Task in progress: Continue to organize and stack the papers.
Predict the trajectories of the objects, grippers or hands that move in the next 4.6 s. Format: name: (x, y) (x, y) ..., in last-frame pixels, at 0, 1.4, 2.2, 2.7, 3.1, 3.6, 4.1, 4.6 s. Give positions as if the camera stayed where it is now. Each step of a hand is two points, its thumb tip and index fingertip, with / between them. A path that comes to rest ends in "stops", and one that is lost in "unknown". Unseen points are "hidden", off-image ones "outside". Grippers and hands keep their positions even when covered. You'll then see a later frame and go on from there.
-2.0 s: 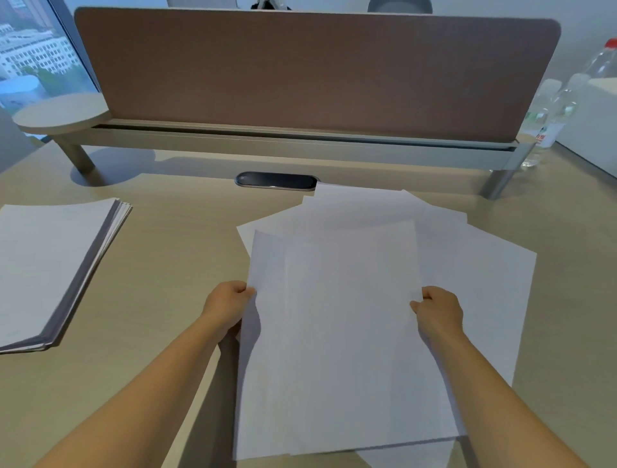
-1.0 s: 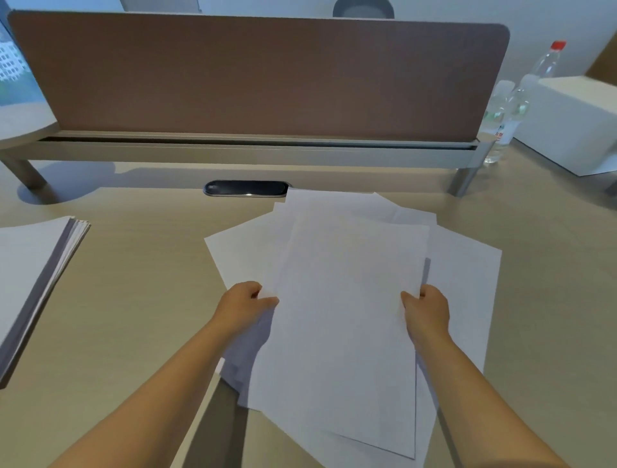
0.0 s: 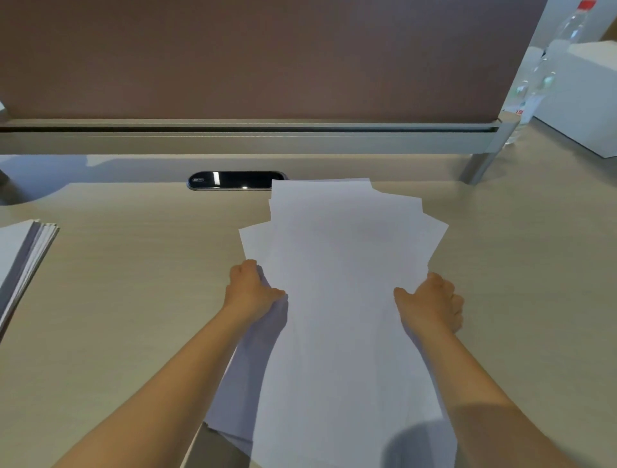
loose white paper sheets: (339, 323) (309, 320) (297, 319) (322, 352) (312, 353) (303, 359) (297, 363) (279, 350)
left hand: (282, 289)/(259, 270) (252, 287)/(246, 293) (213, 286)/(204, 307) (255, 320)/(240, 325) (245, 324)/(240, 322) (215, 325)/(215, 324) (208, 323)/(212, 316) (188, 309)/(188, 296)
right hand: (400, 289)/(431, 275) (377, 275)/(370, 279) (400, 312)/(407, 310) (384, 339)/(384, 324) (369, 326)/(358, 315) (369, 355)/(390, 324) (372, 351)/(386, 337) (385, 333)/(384, 343)

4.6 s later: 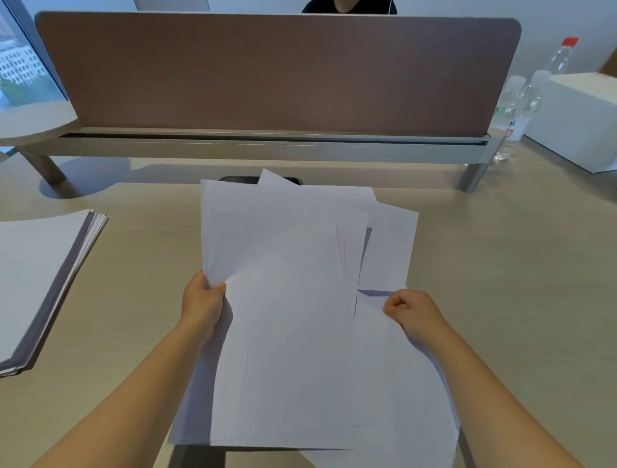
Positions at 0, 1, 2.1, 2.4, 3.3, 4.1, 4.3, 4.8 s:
loose white paper sheets: (294, 318) (319, 317) (335, 270) (336, 268) (329, 275) (330, 319) (329, 319) (335, 299)
single white paper sheet: hidden (395, 182) (395, 182) (395, 182) (396, 189) (351, 268) hidden hidden
left hand: (218, 282)/(218, 273) (249, 289)/(249, 287) (313, 232)/(303, 208) (311, 233)/(302, 208) (303, 244)/(295, 217) (256, 273)/(235, 264) (272, 274)/(249, 257) (288, 249)/(270, 242)
right hand: (386, 309)/(385, 313) (384, 301)/(400, 301) (376, 221)/(391, 207) (383, 218)/(394, 214) (396, 215)/(393, 216) (383, 273)/(404, 264) (374, 291)/(405, 265) (382, 260)/(401, 250)

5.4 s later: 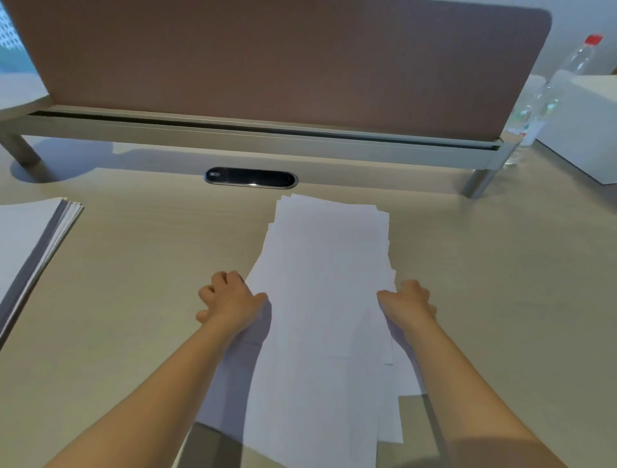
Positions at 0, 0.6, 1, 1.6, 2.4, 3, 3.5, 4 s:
loose white paper sheets: (323, 323) (323, 345) (299, 327) (288, 143) (297, 214) (303, 202) (217, 216) outside
left hand: (260, 287)/(238, 280) (262, 323)/(247, 331) (250, 314)/(242, 318) (205, 199)/(211, 173) (231, 179)/(221, 151) (256, 232)/(248, 207) (155, 258)/(160, 241) outside
right hand: (387, 297)/(401, 288) (378, 331)/(378, 333) (352, 315)/(350, 313) (351, 182)/(349, 165) (360, 189)/(372, 163) (346, 229)/(350, 218) (280, 237)/(262, 228) (54, 254)/(36, 252)

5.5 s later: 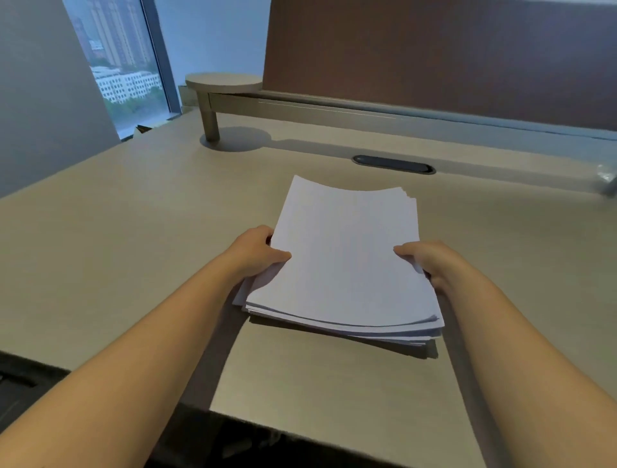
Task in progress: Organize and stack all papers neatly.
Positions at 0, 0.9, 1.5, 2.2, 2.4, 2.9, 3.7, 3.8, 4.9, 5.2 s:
loose white paper sheets: (345, 256) (440, 202) (440, 198) (446, 191) (448, 173) (436, 177) (396, 182) (391, 187) (410, 239) (420, 209)
thick stack of white paper: (342, 280) (483, 223) (478, 211) (478, 202) (475, 182) (465, 186) (417, 188) (409, 193) (434, 250) (443, 220)
left hand: (289, 249)/(284, 241) (359, 199)/(353, 196) (353, 179)/(352, 173) (371, 169)/(363, 148) (376, 147)/(361, 128) (365, 170)/(355, 157) (330, 154)/(314, 132) (333, 151)/(319, 124) (338, 194)/(324, 175) (331, 152)/(322, 132)
right hand: (392, 251)/(394, 255) (517, 226)/(533, 197) (530, 172)/(548, 159) (509, 188)/(531, 170) (527, 161)/(548, 148) (497, 180)/(512, 174) (462, 175)/(462, 164) (526, 133)/(525, 123) (499, 224)/(511, 203) (527, 205)/(543, 191)

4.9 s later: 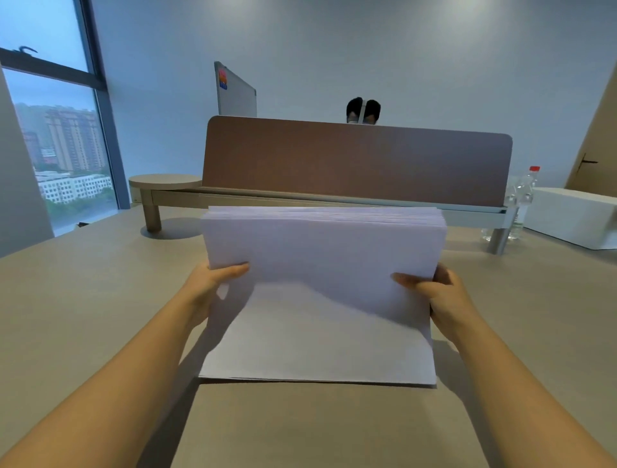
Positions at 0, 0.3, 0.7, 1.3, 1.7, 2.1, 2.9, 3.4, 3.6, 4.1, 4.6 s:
loose white paper sheets: (323, 297) (322, 269) (310, 264) (312, 261) (324, 259) (313, 238) (314, 276) (318, 260) (321, 281) (324, 260) (322, 277)
thick stack of white paper: (323, 297) (322, 269) (310, 264) (312, 261) (324, 259) (313, 238) (314, 276) (318, 260) (321, 281) (324, 260) (322, 277)
left hand: (257, 264)/(246, 249) (244, 229)/(237, 214) (225, 217)/(223, 204) (225, 219)/(224, 210) (241, 275)/(241, 268) (227, 255)/(229, 248) (240, 250)/(229, 237) (234, 221)/(231, 213) (238, 240)/(237, 224) (235, 222)/(232, 210) (240, 259)/(234, 246)
right hand: (385, 275)/(395, 259) (399, 258)/(408, 246) (381, 313)/(376, 295) (387, 250)/(395, 242) (395, 246)/(396, 242) (378, 299)/(372, 288) (381, 282)/(385, 270) (391, 247)/(397, 242) (388, 268)/(391, 258) (396, 242)/(408, 238) (387, 266)/(401, 258)

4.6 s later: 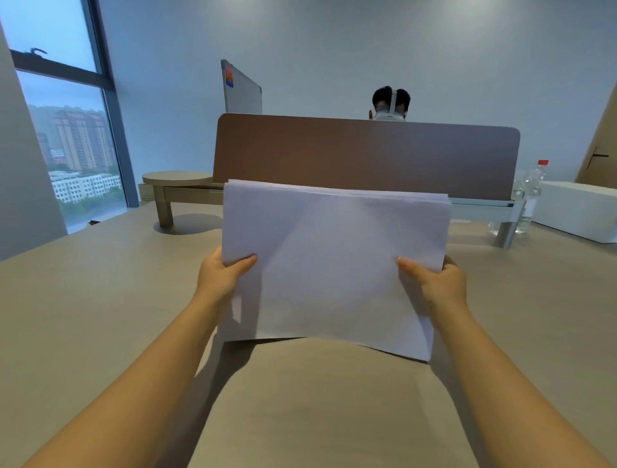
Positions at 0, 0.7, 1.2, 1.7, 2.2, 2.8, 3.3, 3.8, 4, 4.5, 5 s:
loose white paper sheets: (333, 267) (319, 265) (300, 268) (325, 230) (331, 236) (337, 225) (328, 240) (333, 237) (331, 239) (291, 263) (336, 271)
thick stack of white paper: (333, 267) (319, 265) (300, 268) (325, 230) (331, 236) (337, 225) (328, 240) (333, 237) (331, 239) (291, 263) (336, 271)
left hand: (255, 250)/(248, 238) (248, 252)/(246, 247) (259, 213)/(258, 197) (275, 204)/(266, 197) (277, 212)/(274, 204) (279, 196)/(274, 185) (278, 216)/(270, 202) (286, 246)/(281, 228) (284, 240)/(277, 228) (277, 227)/(279, 208) (257, 242)/(199, 216)
right hand: (396, 256)/(410, 248) (387, 270)/(416, 260) (324, 234)/(328, 216) (361, 220)/(373, 213) (373, 229)/(374, 224) (380, 205)/(386, 200) (367, 220)/(378, 212) (376, 220)/(381, 215) (373, 217)/(388, 209) (346, 223)/(384, 183) (398, 251)/(411, 237)

